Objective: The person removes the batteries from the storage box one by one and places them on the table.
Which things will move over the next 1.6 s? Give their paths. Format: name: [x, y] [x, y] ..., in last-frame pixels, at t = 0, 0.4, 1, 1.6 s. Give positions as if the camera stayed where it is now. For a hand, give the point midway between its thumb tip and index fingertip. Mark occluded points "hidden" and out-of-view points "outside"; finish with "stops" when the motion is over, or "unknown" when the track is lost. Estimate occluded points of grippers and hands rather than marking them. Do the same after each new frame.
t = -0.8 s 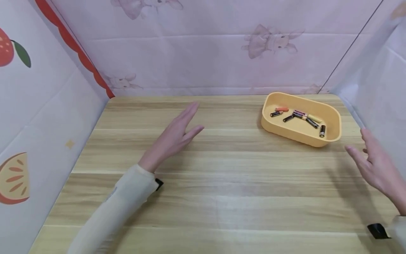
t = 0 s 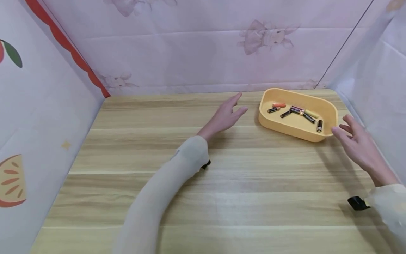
left hand: [242, 99] [256, 103] [262, 106] [263, 106]
right hand: [335, 120] [328, 121] [326, 124] [325, 124]

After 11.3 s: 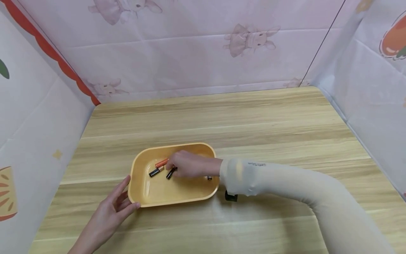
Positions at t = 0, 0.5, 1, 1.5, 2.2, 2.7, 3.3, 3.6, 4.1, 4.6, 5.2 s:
black battery: [171, 173] [172, 174] [172, 176] [167, 168] [181, 145] [206, 123] [226, 119] [229, 126] [229, 140] [226, 149] [224, 153]
right hand: [174, 172] [173, 175] [172, 175] [165, 170] [177, 146] [202, 126] [222, 120] [225, 126] [224, 138] [221, 147] [220, 151]

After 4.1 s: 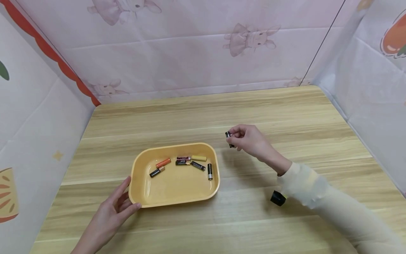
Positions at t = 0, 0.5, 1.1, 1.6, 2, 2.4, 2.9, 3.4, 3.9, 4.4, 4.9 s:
black battery: [230, 140] [227, 148] [225, 153] stops
right hand: [225, 138] [222, 147] [221, 150] [220, 151] [220, 150] [220, 150] [221, 147] [205, 137] [161, 147] [158, 170] [161, 174]

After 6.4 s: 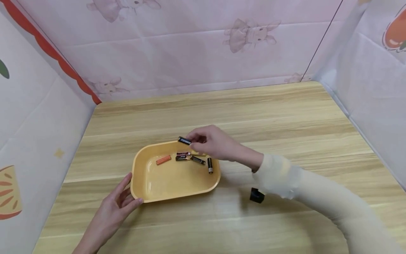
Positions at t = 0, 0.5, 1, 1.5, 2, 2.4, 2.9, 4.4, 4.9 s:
black and gold battery: [187, 142] [220, 127] [234, 138] [230, 147] [229, 149] [229, 148] [229, 149] hidden [229, 149]
right hand: [186, 145] [216, 131] [231, 141] [228, 147] [226, 152] [227, 152] [227, 151] [161, 156] [162, 163]

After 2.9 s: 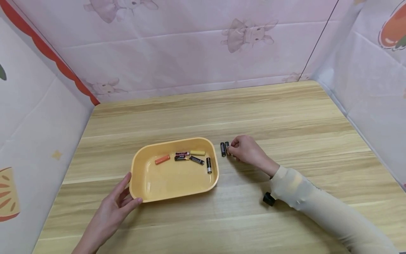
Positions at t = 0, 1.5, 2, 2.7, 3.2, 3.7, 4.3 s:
orange battery: [162, 159] [159, 161] [160, 160] [156, 168] [154, 163] [178, 149] [221, 137]
right hand: [226, 150] [160, 156] [161, 163] [156, 165] [162, 164] [181, 152] [218, 136]

